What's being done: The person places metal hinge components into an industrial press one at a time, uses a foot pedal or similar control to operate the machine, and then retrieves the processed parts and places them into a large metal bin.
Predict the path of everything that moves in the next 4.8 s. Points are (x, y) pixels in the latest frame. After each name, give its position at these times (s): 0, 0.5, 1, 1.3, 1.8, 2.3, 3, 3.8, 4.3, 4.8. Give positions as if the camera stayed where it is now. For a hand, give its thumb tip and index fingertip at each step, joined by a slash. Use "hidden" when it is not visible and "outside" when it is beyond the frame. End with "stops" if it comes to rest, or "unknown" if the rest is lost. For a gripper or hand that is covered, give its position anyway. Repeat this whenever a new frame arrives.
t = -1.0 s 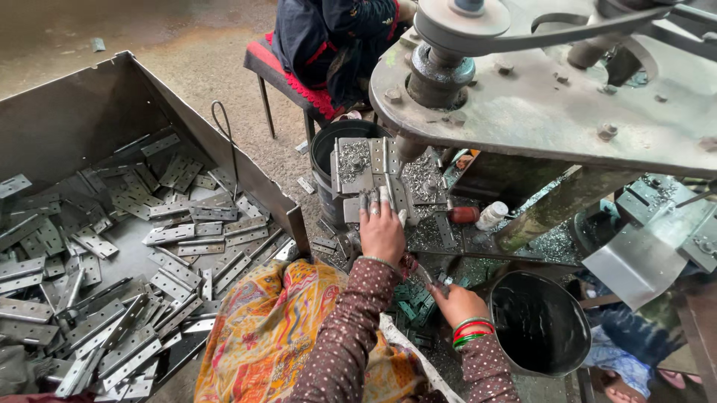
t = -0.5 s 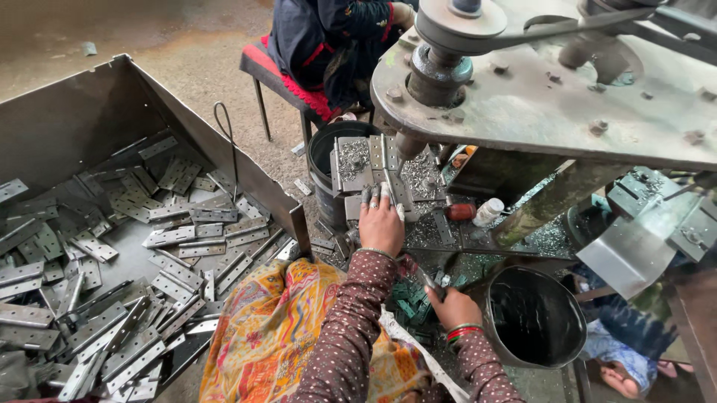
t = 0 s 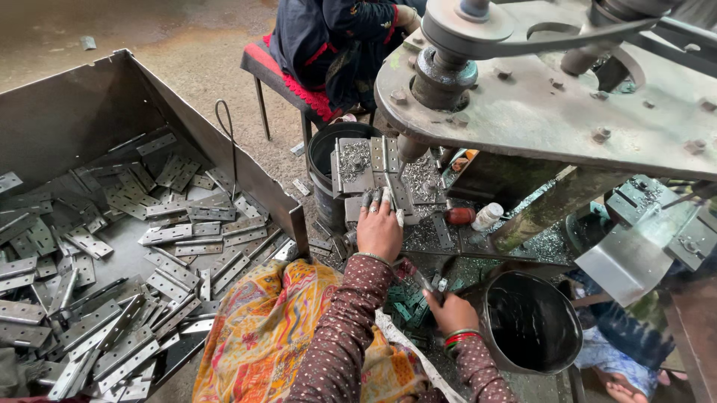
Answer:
steel hinge with holes: (390, 194) (388, 201) (387, 198) (388, 186) (382, 181) (384, 182) (378, 173) (396, 215) (388, 199) (374, 210)
left hand: (397, 219)/(390, 216) (395, 228)/(387, 228) (391, 221)/(387, 219) (392, 208)/(387, 210) (387, 207)/(385, 209) (388, 207)/(382, 208) (386, 204)/(382, 208) (400, 249)/(395, 235) (393, 210)/(393, 204) (389, 236)/(374, 222)
right hand: (424, 290)/(439, 305) (426, 287)/(446, 300) (424, 295)/(437, 305) (423, 299)/(439, 310) (429, 294)/(447, 307) (425, 288)/(444, 299) stops

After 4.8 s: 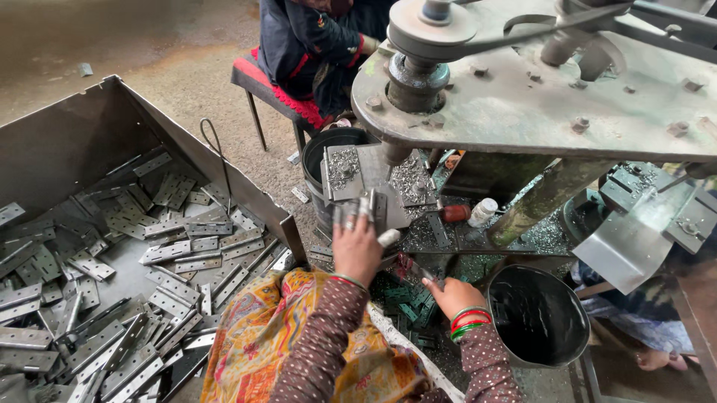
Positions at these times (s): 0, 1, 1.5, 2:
steel hinge with holes: (366, 210) (378, 196) (379, 198) (378, 189)
metal machine lever handle: (422, 272) (422, 290) (420, 293) (421, 297)
left hand: (382, 235)/(367, 222) (383, 219)/(380, 219) (385, 219)/(381, 216) (385, 210)/(381, 213)
right hand: (425, 280)/(445, 294) (419, 294)/(438, 298) (416, 302)/(432, 312) (418, 308)/(435, 312)

